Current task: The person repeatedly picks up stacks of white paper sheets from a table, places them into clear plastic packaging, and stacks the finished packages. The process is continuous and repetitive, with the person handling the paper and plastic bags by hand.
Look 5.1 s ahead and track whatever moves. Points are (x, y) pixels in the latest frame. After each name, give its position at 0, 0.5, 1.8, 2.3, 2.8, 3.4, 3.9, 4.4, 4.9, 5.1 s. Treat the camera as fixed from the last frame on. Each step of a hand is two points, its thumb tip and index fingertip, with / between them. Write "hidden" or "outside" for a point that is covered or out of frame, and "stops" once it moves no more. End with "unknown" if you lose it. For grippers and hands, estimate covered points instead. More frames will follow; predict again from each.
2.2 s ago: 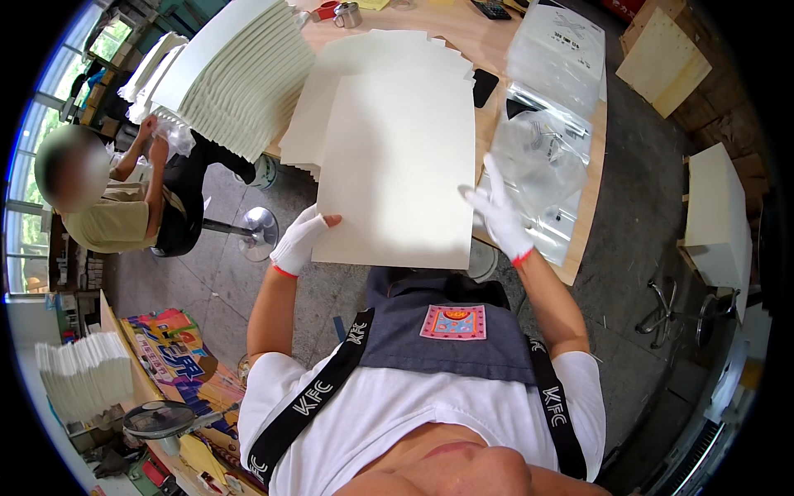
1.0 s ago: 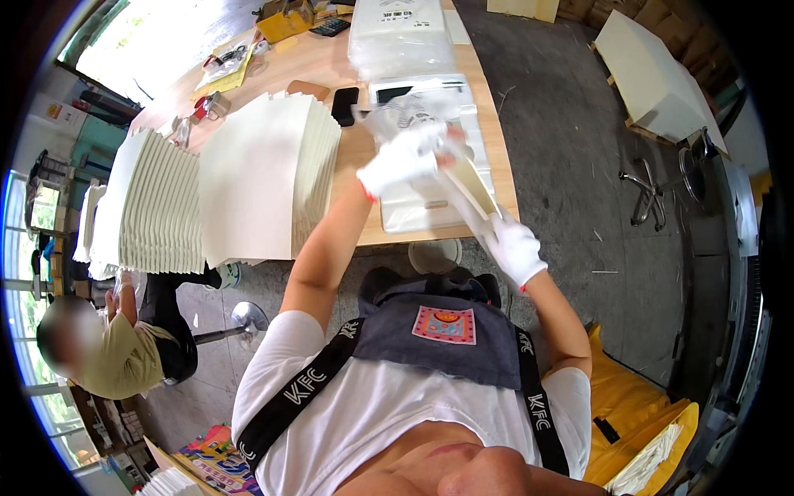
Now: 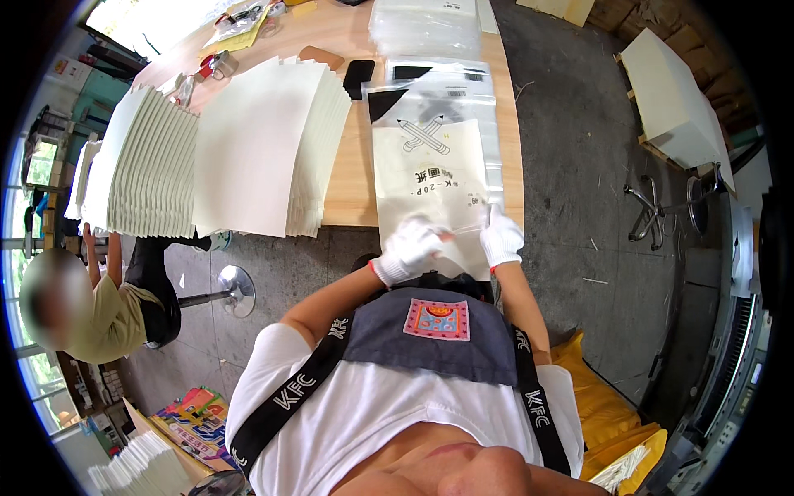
stack of white paper sheets: (431, 198) (427, 201) (450, 173) (488, 29) outside outside stops
clear printed plastic bag: (429, 161) (427, 203) (447, 182) (488, 38) outside (428, 3) stops
clear printed plastic bag: hidden (439, 88) (439, 88) (439, 88) (439, 88) (439, 88) (447, 134) (453, 131) (456, 128) (448, 130)
left hand: (431, 239)/(432, 237) (373, 276)/(362, 278) (414, 199)/(416, 193) (475, 102)/(454, 87) outside (411, 116)/(407, 111) (447, 201)/(439, 195) (444, 169)/(443, 171) (464, 113)/(475, 99) (462, 120)/(472, 102)
right hand: (480, 212)/(491, 209) (474, 286)/(484, 297) (495, 277)/(482, 279) (508, 101)/(492, 90) outside (497, 131)/(510, 113) (496, 214)/(500, 201) (459, 184)/(453, 189) (445, 147)/(447, 134) (432, 155)/(429, 145)

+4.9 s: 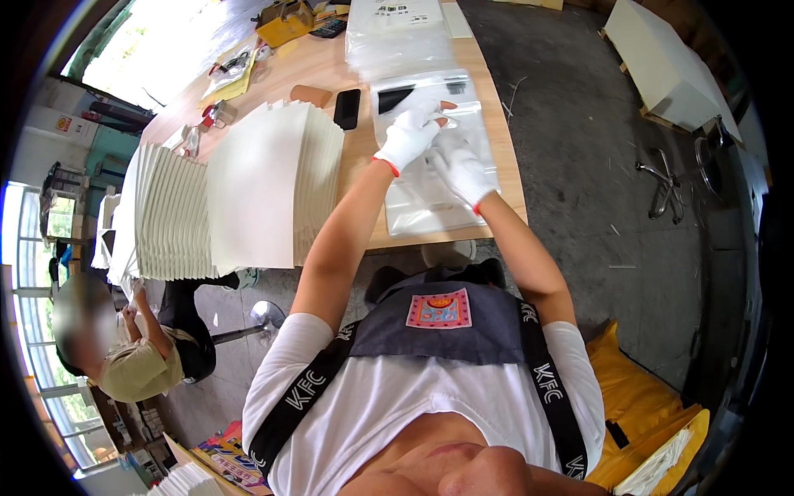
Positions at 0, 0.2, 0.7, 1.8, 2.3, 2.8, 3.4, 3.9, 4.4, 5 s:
stack of white paper sheets: (254, 186) (254, 186) (254, 186) (310, 233) (457, 178) (477, 198) (458, 155) (429, 209) (432, 218) (418, 177)
clear printed plastic bag: (434, 143) (428, 146) (380, 156) (380, 156) (380, 156) (435, 142) (432, 121) (418, 170) (428, 220) (413, 190)
left hand: (443, 126)/(451, 110) (439, 134)/(446, 114) (325, 275)/(320, 270) (276, 298)/(276, 270) (404, 222)/(394, 180) (438, 136)/(453, 113) (466, 208)/(488, 205) (437, 244)/(441, 240) (392, 306)/(385, 304) (370, 274)/(373, 264)
right hand: (433, 162)/(435, 149) (426, 172)/(423, 162) (347, 232)/(350, 244) (348, 208)/(339, 190) (457, 228)/(455, 219) (512, 257)/(521, 253) (462, 192)/(463, 181) (480, 212)/(490, 203) (490, 303)/(500, 306) (455, 208)/(452, 205)

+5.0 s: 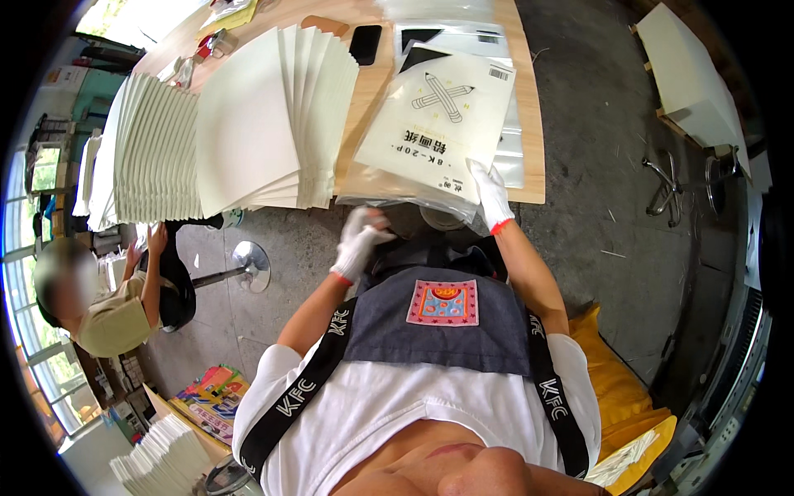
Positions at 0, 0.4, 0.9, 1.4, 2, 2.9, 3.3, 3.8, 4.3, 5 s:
stack of white paper sheets: (438, 124) (434, 121) (452, 134) (495, 38) outside outside stops
clear printed plastic bag: (434, 136) (431, 132) (451, 148) (497, 53) outside outside stops
clear printed plastic bag: (459, 43) (459, 43) (459, 43) (459, 43) (459, 43) (464, 84) (459, 98) (460, 91) (458, 91) (430, 93)
left hand: (373, 222)/(376, 212) (457, 227)/(454, 227) (392, 194)/(397, 204) (507, 135)/(481, 131) outside (460, 167)/(454, 158) (458, 157)/(450, 157) (438, 57)/(443, 48) (476, 81)/(481, 64) (324, 205)/(312, 194)
right hand: (474, 163)/(469, 159) (471, 160)/(466, 156) (518, 237)/(513, 241) (501, 138)/(485, 135) outside (527, 160)/(526, 150) (508, 193)/(505, 182) (482, 142)/(481, 162) (450, 122)/(449, 109) (291, 156)/(312, 170)

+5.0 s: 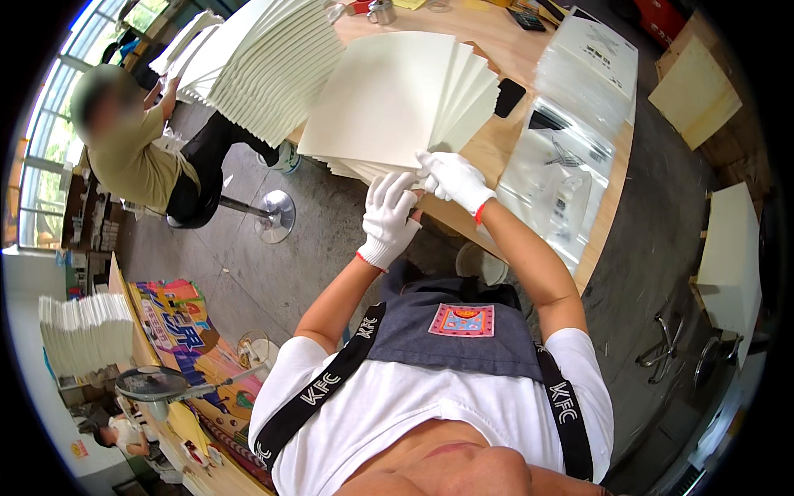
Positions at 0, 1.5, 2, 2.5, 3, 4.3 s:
stack of white paper sheets: (378, 102) (599, 239) (577, 248) (570, 209) (561, 216) (510, 221)
clear printed plastic bag: (555, 180) (564, 191) (563, 169) (572, 163) (578, 180) (507, 226)
left hand: (417, 211)/(417, 196) (571, 176)/(581, 149) (563, 173)/(572, 168) (571, 161)/(587, 163) (561, 254)/(574, 259) (444, 236)/(431, 240)
right hand: (419, 154)/(424, 176) (575, 303)/(587, 293) (575, 289)/(582, 293) (568, 276)/(578, 275) (561, 237)/(565, 228) (531, 278)/(523, 275)

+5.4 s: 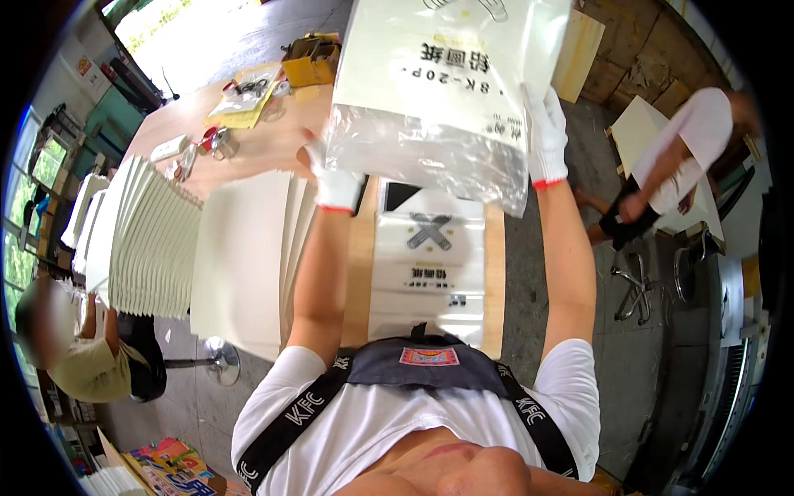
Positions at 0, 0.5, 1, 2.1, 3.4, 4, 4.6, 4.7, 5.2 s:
stack of white paper sheets: (444, 50) (419, 86) (427, 92) stops
clear printed plastic bag: (440, 81) (418, 98) (425, 105) stops
stack of white paper sheets: (239, 260) (239, 260) (239, 260) (239, 260) (245, 260) (274, 290) (314, 298) (343, 277) (473, 319)
left hand: (341, 126)/(362, 116) (380, 113)/(372, 107) (384, 174)/(367, 155) (425, 290)/(424, 291) (297, 362)/(290, 361) (246, 369)/(265, 357) (323, 406)/(288, 352) (374, 412)/(337, 354) (420, 255)/(436, 235)
right hand: (525, 86)/(517, 77) (471, 104)/(476, 111) (479, 215)/(480, 204) (443, 297)/(433, 301) (292, 335)/(300, 342) (326, 355)/(340, 376) (317, 358)/(314, 326) (338, 358)/(341, 332) (473, 386)/(487, 373)

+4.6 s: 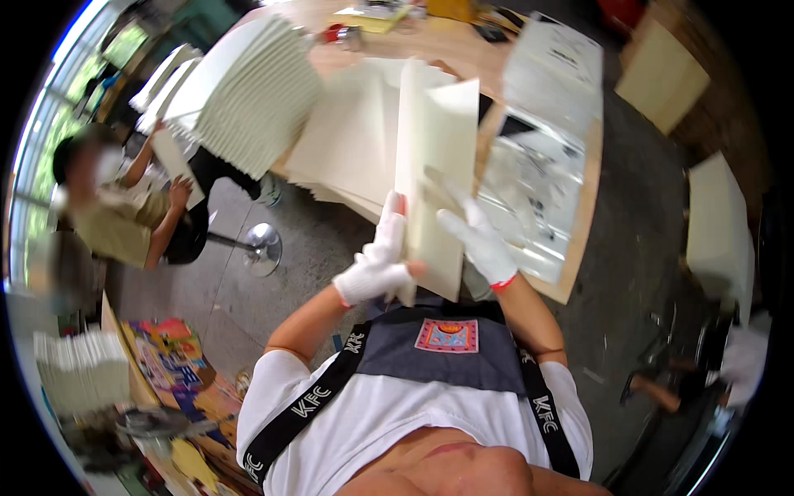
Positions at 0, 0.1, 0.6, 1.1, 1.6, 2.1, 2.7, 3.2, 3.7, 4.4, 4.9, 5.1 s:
stack of white paper sheets: (434, 174) (470, 162) (568, 242) (544, 255) (551, 234) (523, 234) (500, 239) (495, 243) (496, 209) (492, 204) (497, 218) (513, 213)
clear printed plastic bag: (531, 192) (531, 192) (538, 176) (545, 200) (560, 179) (533, 197) (507, 228) (494, 245) (492, 219) (483, 218) (493, 228) (510, 222)
left hand: (425, 267)/(403, 206) (465, 296)/(455, 220) (548, 164)/(563, 156) (515, 272)/(520, 272) (522, 251)/(533, 255) (526, 243)/(531, 242) (443, 235)/(441, 230) (415, 284)/(412, 283) (402, 250)/(399, 245) (492, 313)/(489, 315) (434, 254)/(431, 255) (478, 234)/(473, 230)
right hand: (441, 212)/(442, 187) (462, 219)/(468, 200) (558, 302)/(570, 297) (566, 270)/(552, 264) (579, 238)/(567, 228) (513, 276)/(526, 257) (520, 307)/(525, 320) (497, 338)/(510, 351) (520, 264)/(513, 260) (521, 252)/(515, 249) (530, 307)/(523, 310) (517, 287)/(508, 284)

